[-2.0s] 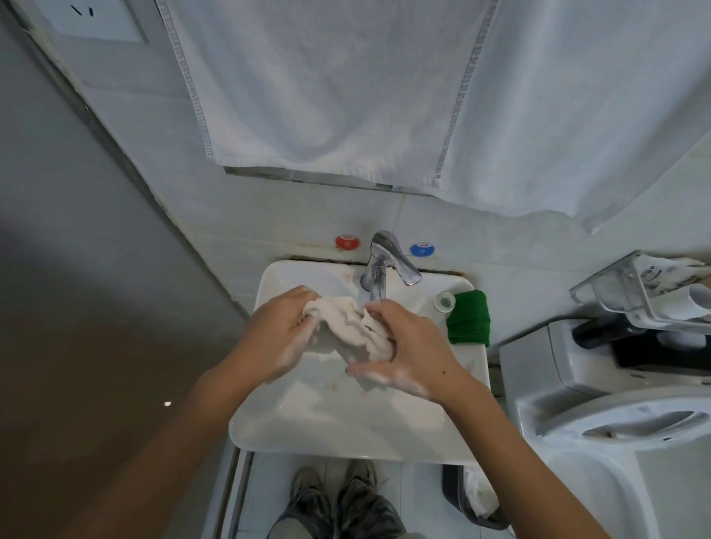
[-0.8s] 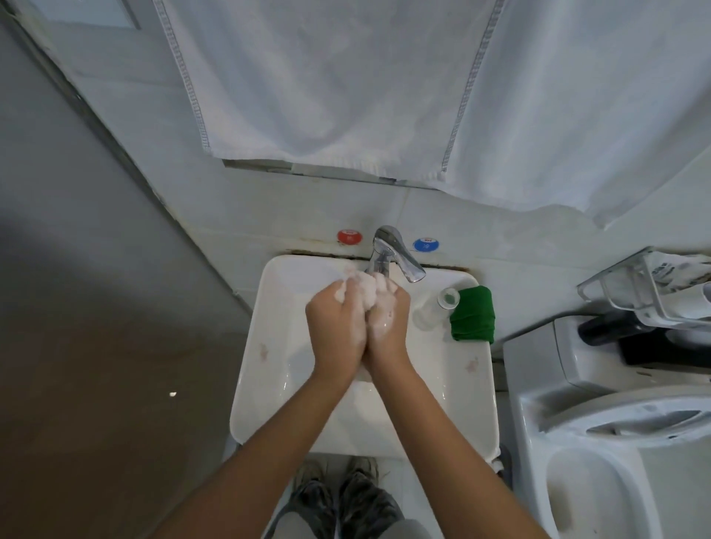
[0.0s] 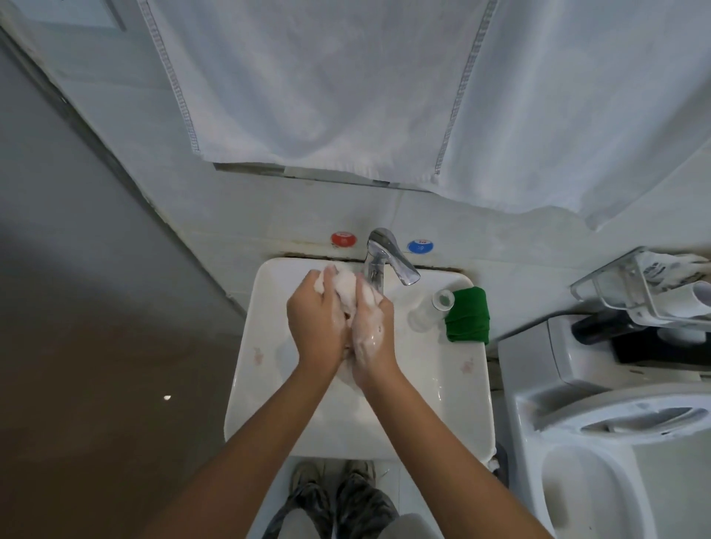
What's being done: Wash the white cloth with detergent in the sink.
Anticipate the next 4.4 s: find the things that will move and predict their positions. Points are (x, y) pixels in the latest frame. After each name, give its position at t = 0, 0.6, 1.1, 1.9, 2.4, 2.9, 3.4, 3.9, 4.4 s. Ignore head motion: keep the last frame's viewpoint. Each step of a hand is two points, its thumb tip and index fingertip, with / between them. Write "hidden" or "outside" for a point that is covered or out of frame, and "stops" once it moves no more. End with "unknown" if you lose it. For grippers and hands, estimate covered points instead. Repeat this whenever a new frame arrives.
white cloth: (344, 291) (372, 290) (358, 305) (353, 300) (343, 313) (365, 320) (345, 308) (370, 299) (344, 302)
left hand: (329, 263)/(334, 295) (374, 330)/(366, 283) (361, 311)/(359, 298) (348, 256)/(349, 279) (333, 266)/(336, 302) (351, 268)/(361, 291) (335, 264)/(340, 302) (355, 266)/(361, 301) (330, 260)/(333, 299)
right hand: (352, 271)/(331, 285) (357, 285)/(362, 277) (365, 274)/(364, 256) (364, 260)/(364, 279) (351, 276)/(349, 308) (368, 262)/(361, 279) (354, 275)/(360, 307) (377, 265)/(374, 286) (352, 281)/(358, 314)

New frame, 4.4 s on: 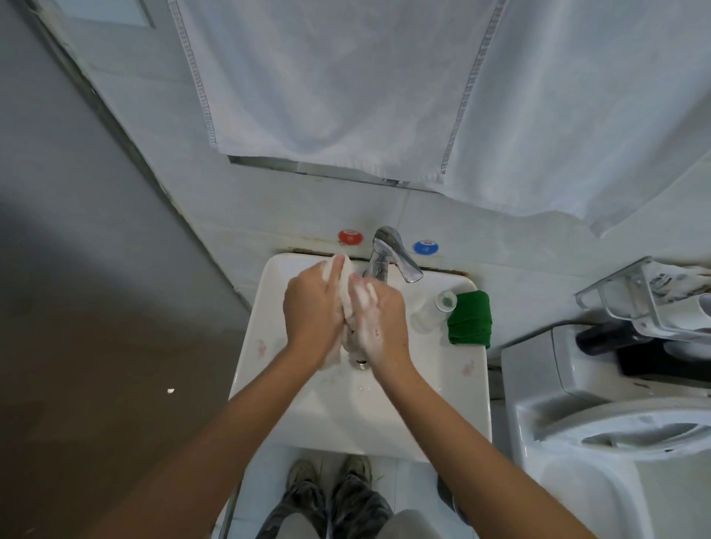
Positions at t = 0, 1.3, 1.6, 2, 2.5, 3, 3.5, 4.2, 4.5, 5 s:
white cloth: (345, 295) (368, 292) (375, 292) (347, 310) (390, 310) (365, 319) (373, 309) (355, 323) (375, 310) (380, 311)
left hand: (334, 253)/(335, 291) (355, 256)/(352, 294) (361, 262)/(360, 301) (338, 266)/(340, 302) (383, 281)/(387, 311) (357, 272)/(361, 308) (362, 282)/(363, 318) (355, 272)/(342, 296) (359, 297)/(344, 282) (354, 327)/(336, 274)
right hand: (355, 275)/(359, 305) (372, 278)/(373, 297) (376, 268)/(378, 288) (357, 293)/(353, 322) (393, 264)/(390, 277) (373, 293)/(369, 324) (378, 299)/(367, 314) (352, 341)/(364, 317) (383, 299)/(385, 287) (415, 271)/(411, 268)

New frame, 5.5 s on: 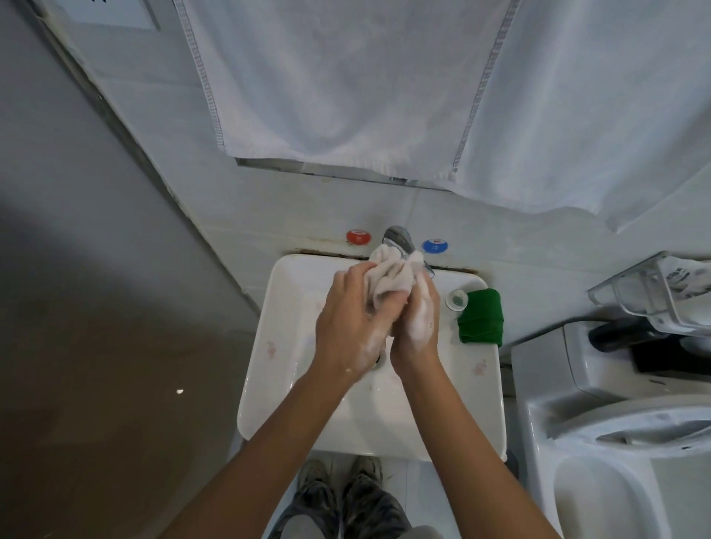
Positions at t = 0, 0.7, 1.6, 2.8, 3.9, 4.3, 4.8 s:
white cloth: (391, 276) (373, 299) (389, 294) (372, 314) (372, 291) (371, 302) (391, 296)
left hand: (405, 286)/(386, 268) (354, 264)/(368, 301) (373, 270)/(377, 243) (363, 256)/(360, 276) (357, 282)/(344, 236) (362, 259)/(360, 272) (377, 275)/(381, 287)
right hand: (404, 266)/(385, 274) (374, 280)/(372, 296) (396, 266)/(402, 270) (368, 272)/(371, 296) (394, 272)/(399, 284) (369, 301)/(375, 314) (394, 267)/(398, 278)

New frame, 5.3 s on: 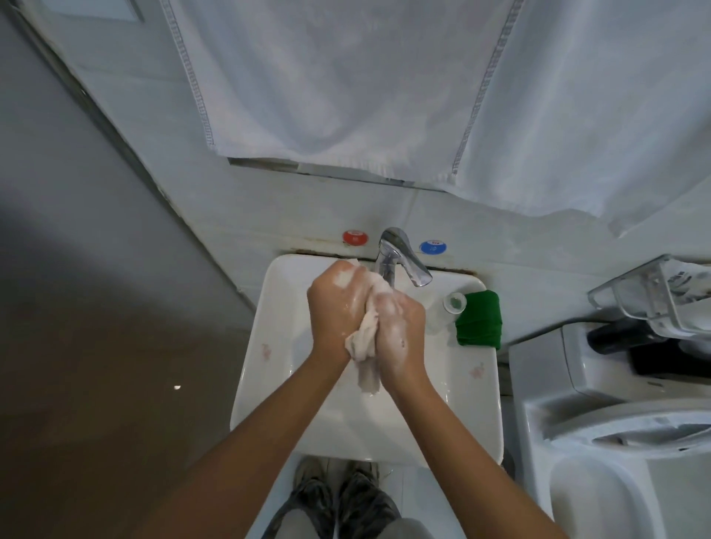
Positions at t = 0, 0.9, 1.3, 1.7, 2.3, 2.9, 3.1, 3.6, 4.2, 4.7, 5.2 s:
white cloth: (368, 322) (378, 303) (374, 305) (371, 302) (371, 315) (374, 296) (379, 289) (371, 308) (365, 298) (375, 303) (365, 316)
left hand: (361, 267)/(366, 279) (390, 285)/(380, 279) (399, 324)/(367, 270) (366, 310)/(368, 273) (350, 303)/(358, 264) (334, 291)/(346, 255) (382, 302)/(343, 255) (327, 302)/(337, 266) (350, 260)/(354, 291) (363, 282)/(369, 303) (351, 257)/(358, 285)
right hand: (378, 294)/(371, 309) (404, 276)/(400, 306) (429, 274)/(380, 288) (387, 307)/(382, 291) (386, 315)/(384, 308) (398, 280)/(413, 259) (398, 274)/(402, 259) (412, 292)/(406, 278) (372, 289)/(371, 311) (374, 280)/(372, 294) (371, 297)/(364, 313)

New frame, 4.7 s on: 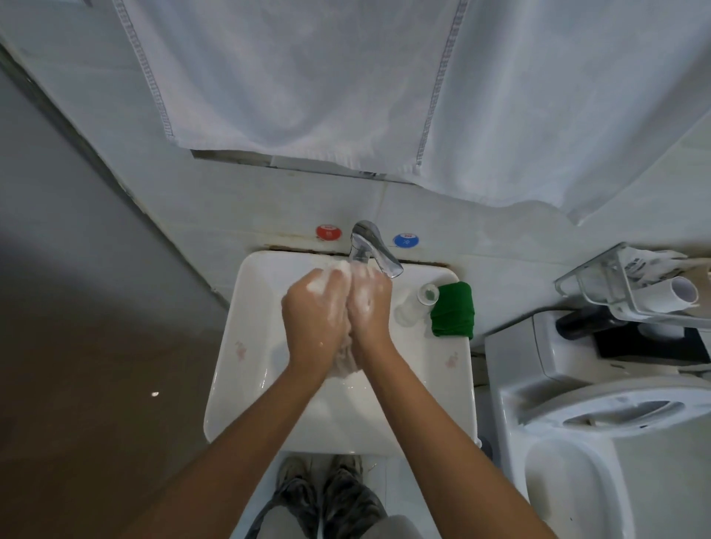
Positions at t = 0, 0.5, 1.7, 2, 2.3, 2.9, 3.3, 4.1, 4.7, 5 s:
white cloth: (344, 295) (335, 308) (356, 313) (354, 313) (345, 291) (354, 293) (355, 300) (345, 311) (353, 308) (347, 294)
left hand: (333, 274)/(338, 295) (320, 250)/(327, 277) (369, 277)/(357, 263) (357, 272)/(335, 255) (336, 261)/(326, 259) (350, 260)/(350, 284) (359, 281)/(354, 295) (324, 258)/(332, 281) (358, 268)/(340, 263) (344, 256)/(330, 249)
right hand: (344, 272)/(341, 286) (341, 289)/(333, 305) (357, 260)/(355, 275) (357, 253)/(347, 275) (355, 289)/(361, 280) (371, 271)/(349, 298) (360, 286)/(359, 296) (346, 281)/(350, 303) (361, 248)/(352, 263) (366, 278)/(363, 270)

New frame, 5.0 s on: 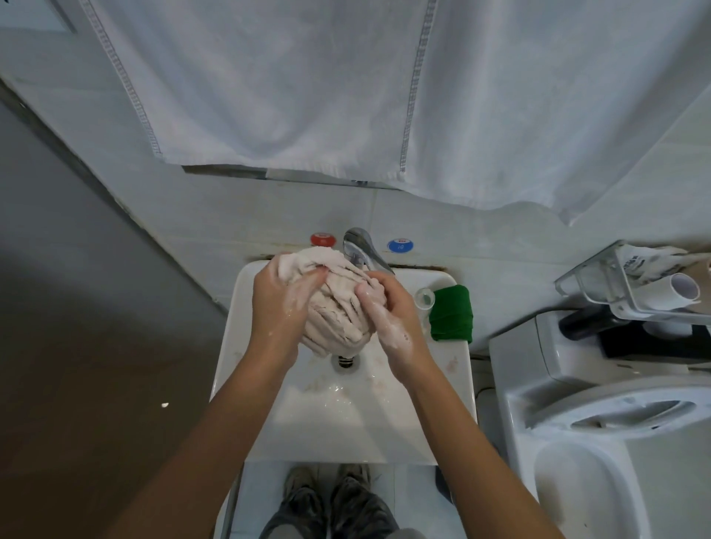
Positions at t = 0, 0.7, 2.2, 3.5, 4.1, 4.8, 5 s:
left hand: (330, 265)/(317, 258) (327, 285)/(327, 295) (336, 268)/(326, 272) (296, 248)/(302, 264) (313, 266)/(292, 264) (336, 276)/(333, 278) (314, 271)/(319, 269)
right hand: (354, 286)/(351, 278) (339, 267)/(336, 291) (350, 267)/(346, 289) (344, 279)/(345, 286) (323, 323)/(340, 287) (329, 299)/(344, 280) (327, 328)/(337, 297)

